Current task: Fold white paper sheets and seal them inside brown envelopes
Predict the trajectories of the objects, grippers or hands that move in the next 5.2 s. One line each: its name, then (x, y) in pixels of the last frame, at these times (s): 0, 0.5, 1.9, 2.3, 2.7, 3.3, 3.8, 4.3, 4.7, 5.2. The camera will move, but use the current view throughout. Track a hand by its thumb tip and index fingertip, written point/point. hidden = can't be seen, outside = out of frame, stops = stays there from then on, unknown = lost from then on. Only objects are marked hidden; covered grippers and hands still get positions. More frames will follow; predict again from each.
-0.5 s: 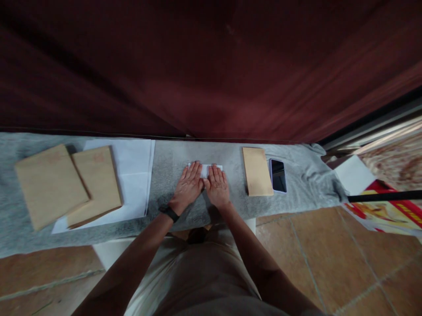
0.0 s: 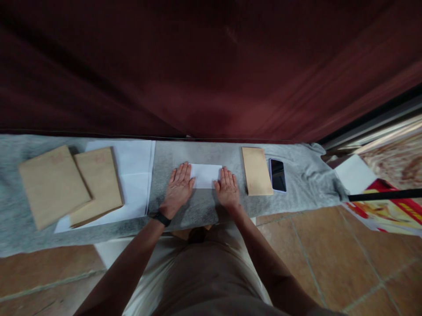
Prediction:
left hand: (193, 180)/(191, 166) (193, 180)/(191, 166) (194, 201)/(194, 187) (208, 186)/(208, 172) (198, 181)/(194, 168) (193, 184)/(192, 171) (191, 186)/(191, 172) (199, 196)/(195, 180) (207, 182)/(204, 168) (216, 190)/(217, 177)
right hand: (216, 182)/(222, 170) (195, 191)/(197, 178) (203, 188)/(202, 177) (207, 188)/(204, 176) (210, 188)/(215, 175) (211, 189)/(214, 176) (210, 200)/(212, 185) (211, 200)/(213, 185) stops

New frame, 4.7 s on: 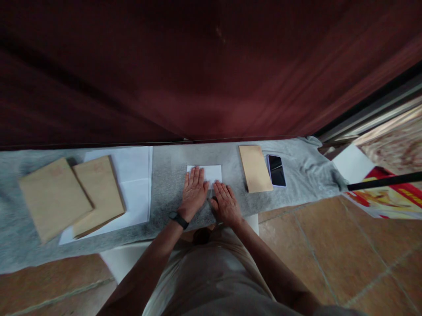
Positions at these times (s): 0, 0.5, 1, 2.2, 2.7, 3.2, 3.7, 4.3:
folded white paper sheet: (205, 177) (205, 177) (205, 177) (204, 174) (205, 168) (200, 188) (198, 184) (197, 184)
left hand: (206, 183)/(202, 170) (216, 190)/(216, 178) (216, 192)/(212, 177) (206, 190)/(210, 185) (189, 179)/(170, 164) (190, 187)/(194, 180) (189, 180)/(195, 173) (210, 200)/(203, 183)
right hand: (212, 200)/(213, 185) (214, 200)/(213, 187) (214, 187)/(213, 175) (218, 187)/(217, 174) (212, 180)/(208, 181) (218, 185)/(217, 184) (211, 189)/(206, 180) (205, 192)/(203, 180)

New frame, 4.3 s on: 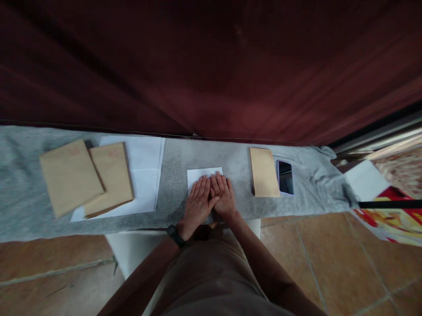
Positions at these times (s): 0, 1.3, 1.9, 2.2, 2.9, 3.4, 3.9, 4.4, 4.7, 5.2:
left hand: (216, 198)/(211, 181) (218, 186)/(215, 173) (203, 188)/(199, 174) (198, 191)/(193, 176) (192, 191)/(188, 176) (210, 204)/(208, 188) (206, 206)/(208, 194) (196, 206)/(195, 192) (191, 191)/(185, 182) (201, 189)/(198, 185)
right hand: (212, 190)/(211, 177) (215, 190)/(212, 176) (223, 187)/(223, 175) (220, 186)/(220, 173) (222, 188)/(222, 176) (221, 188)/(221, 175) (208, 186)/(207, 174) (222, 186)/(222, 174) unknown

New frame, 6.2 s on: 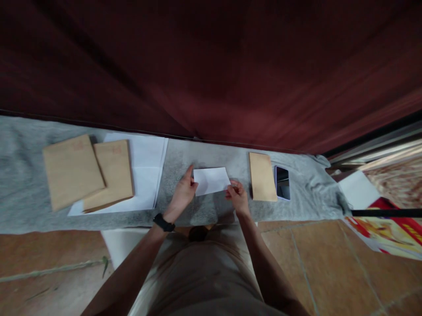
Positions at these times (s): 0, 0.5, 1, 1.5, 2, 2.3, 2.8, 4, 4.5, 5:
brown envelope: (74, 171) (74, 171) (74, 171) (74, 171) (77, 169) (54, 172) (161, 173) (186, 183) (194, 182) (191, 202)
left hand: (196, 185)/(193, 166) (199, 185)/(200, 168) (211, 189)/(210, 177) (130, 174)/(107, 161) (67, 173)/(61, 181) (47, 180)/(35, 196) (173, 189)/(160, 197) (187, 199)/(179, 199) (201, 209)/(197, 215) (194, 221)/(199, 186)
right hand: (229, 185)/(230, 183) (223, 187)/(220, 177) (212, 190)/(208, 178) (205, 191)/(207, 178) (205, 190)/(207, 178) (205, 190)/(207, 177) (205, 186)/(201, 179) (207, 199)/(204, 195) (209, 191)/(208, 189) (210, 202)/(209, 204)

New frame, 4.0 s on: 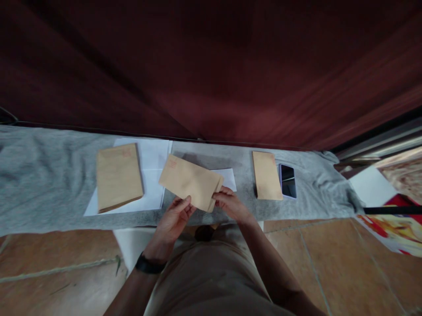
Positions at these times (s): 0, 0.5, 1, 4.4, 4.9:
brown envelope: (191, 183) (198, 182) (196, 202) (209, 214) (209, 214)
left hand: (192, 198)/(184, 199) (205, 208)/(201, 214) (200, 220)/(203, 186) (199, 221)/(214, 203) (201, 227)/(215, 203)
right hand: (211, 198)/(208, 194) (212, 190)/(212, 188) (214, 201)/(213, 203) (204, 214)/(200, 205) unknown

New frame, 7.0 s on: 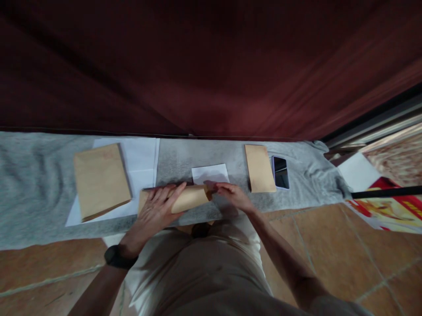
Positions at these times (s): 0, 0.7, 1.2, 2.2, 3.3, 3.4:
folded white paper sheet: (210, 176) (210, 177) (219, 175) (220, 198) (209, 196) (208, 195)
brown envelope: (176, 200) (169, 203) (168, 203) (167, 205) (175, 205) (174, 205)
left hand: (181, 208)/(185, 184) (177, 211)/(173, 188) (177, 210)/(172, 187) (179, 212)/(177, 190) (184, 215)/(182, 190) (184, 214)/(182, 190)
right hand: (220, 189)/(213, 186) (221, 180)/(227, 172) (231, 176)/(230, 176) (235, 194)/(230, 194) (213, 197)/(208, 199) (212, 197)/(209, 201)

